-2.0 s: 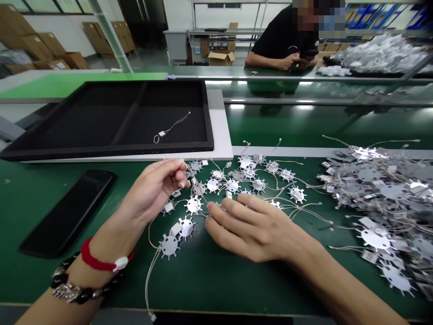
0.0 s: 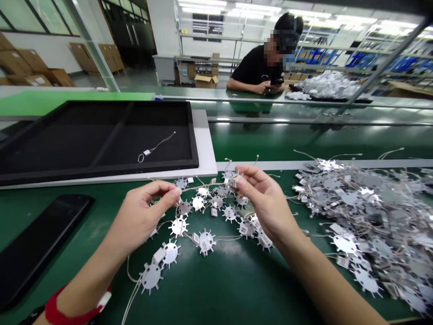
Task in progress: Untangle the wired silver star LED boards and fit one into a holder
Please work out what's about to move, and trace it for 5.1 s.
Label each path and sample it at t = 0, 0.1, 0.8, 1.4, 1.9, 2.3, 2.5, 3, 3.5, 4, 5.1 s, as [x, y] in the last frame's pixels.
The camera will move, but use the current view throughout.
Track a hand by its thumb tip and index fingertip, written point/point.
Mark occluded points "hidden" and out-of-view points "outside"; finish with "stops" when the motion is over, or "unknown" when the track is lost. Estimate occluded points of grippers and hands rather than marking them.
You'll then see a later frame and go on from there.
silver star-shaped LED board with wire: [234, 181] [234, 180] [219, 197] [237, 207] [215, 224] [204, 204] [196, 196] [186, 184] [203, 199] [207, 203] [203, 209]
left hand: [183, 189]/[179, 199] [184, 190]/[180, 199] [201, 210]/[205, 203] [202, 216]/[210, 226] [209, 220]/[199, 243] [197, 203]/[193, 225] [187, 194]/[186, 215] [180, 185]/[178, 206] [194, 196]/[195, 217] [198, 203]/[198, 223] [209, 225]/[204, 188]
right hand: [236, 178]/[235, 169] [236, 178]/[236, 169] [224, 193]/[224, 184] [242, 201]/[233, 189] [213, 224]/[211, 206] [214, 201]/[207, 208] [198, 235]/[194, 227] [201, 230]/[200, 240] [204, 220]/[199, 225] [198, 231]/[214, 233] [205, 220]/[211, 239]

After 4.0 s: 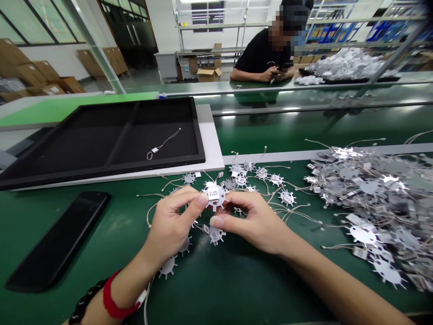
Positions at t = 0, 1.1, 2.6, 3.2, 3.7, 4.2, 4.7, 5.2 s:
silver star-shaped LED board with wire: [214, 195] [210, 201] [205, 196] [202, 190] [200, 196] [192, 197] [200, 189] [193, 183]
left hand: [206, 196]/[207, 215] [217, 216]/[211, 181] [214, 210]/[202, 178] [211, 196]/[206, 177] [199, 197]/[205, 184] [196, 198]/[198, 187] [204, 193]/[199, 182] [197, 185]/[190, 175]
right hand: [207, 222]/[222, 224] [213, 212]/[219, 229] [216, 204]/[212, 206] [214, 206]/[213, 217] [217, 211]/[214, 219] [217, 214]/[214, 224] [232, 197]/[230, 200] [228, 197]/[219, 208]

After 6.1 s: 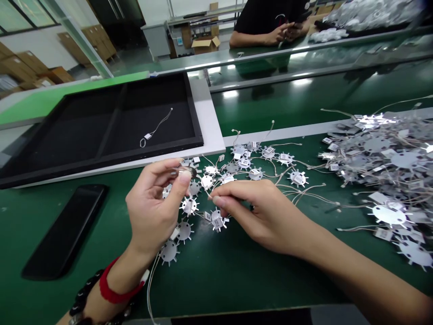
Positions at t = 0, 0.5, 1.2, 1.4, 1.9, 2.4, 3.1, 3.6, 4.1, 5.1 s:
silver star-shaped LED board with wire: [187, 172] [191, 175] [214, 197] [221, 203] [225, 204] [233, 205] [227, 203] [219, 196] [225, 205] [228, 207]
left hand: [190, 172]/[182, 162] [196, 181]/[187, 175] [216, 197]/[231, 194] [215, 199]/[229, 183] [216, 197]/[222, 176] [225, 198]/[221, 183] [228, 199]/[238, 199] [222, 191]/[228, 188] [228, 201]/[236, 197] [228, 215]/[224, 195]
right hand: [218, 199]/[213, 209] [210, 214]/[199, 209] [213, 208]/[214, 217] [222, 186]/[224, 202] [225, 174]/[233, 191] [222, 175]/[227, 190] [228, 176]/[230, 190] [230, 185]/[229, 198] [225, 174]/[228, 186] [216, 180]/[228, 195]

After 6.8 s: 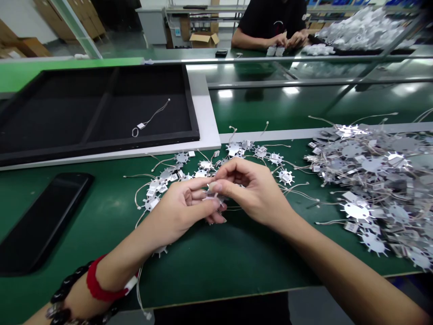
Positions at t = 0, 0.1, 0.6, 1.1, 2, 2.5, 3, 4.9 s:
silver star-shaped LED board with wire: [214, 195] [214, 193] [212, 188] [215, 194] [213, 199] [212, 202] [213, 205] hidden
left hand: [226, 201]/[228, 185] [225, 197]/[225, 183] [220, 190]/[221, 176] [223, 198]/[225, 180] [221, 195]/[224, 186] [220, 197]/[224, 195] [221, 197]/[223, 203] unknown
right hand: [208, 183]/[216, 183] [215, 172]/[218, 172] [220, 174]/[221, 183] [221, 178]/[221, 187] [216, 181]/[219, 188] [214, 185]/[218, 193] [208, 192]/[217, 192] [205, 197]/[211, 196]

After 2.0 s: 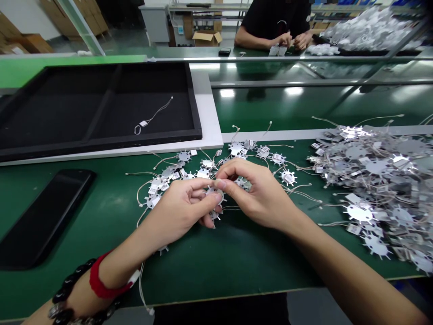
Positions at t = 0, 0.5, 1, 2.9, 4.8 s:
silver star-shaped LED board with wire: [215, 198] [214, 201] [216, 204] hidden [231, 159]
left hand: [224, 194]/[227, 185] [223, 196]/[226, 194] [223, 196]/[226, 202] unknown
right hand: [219, 180]/[221, 187] [216, 184]/[221, 192] [211, 191]/[220, 191] [208, 196]/[214, 195] [218, 171]/[223, 179]

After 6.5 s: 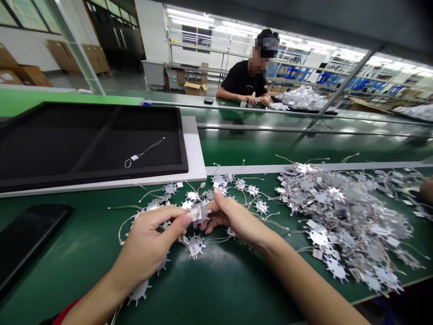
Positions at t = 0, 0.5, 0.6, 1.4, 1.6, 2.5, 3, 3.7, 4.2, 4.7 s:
silver star-shaped LED board with wire: [200, 214] [195, 209] [192, 205] [180, 194] [176, 191] [190, 211] [200, 222] [187, 204] [174, 193] [164, 188]
left hand: [191, 213]/[191, 231] [189, 207]/[187, 225] [186, 203]/[182, 224] [175, 195]/[176, 206] [169, 194]/[169, 208] [182, 214]/[187, 226] [189, 226]/[198, 230] [176, 202]/[174, 225] [164, 192]/[165, 212] [158, 187]/[154, 208]
right hand: [213, 186]/[195, 220] [240, 186]/[205, 216] [239, 197]/[200, 225] [216, 206]/[206, 211] [205, 231]/[195, 231] [198, 216]/[191, 242] [192, 240]/[183, 267] [185, 254]/[191, 251] [186, 253]/[188, 246] [189, 231]/[194, 231]

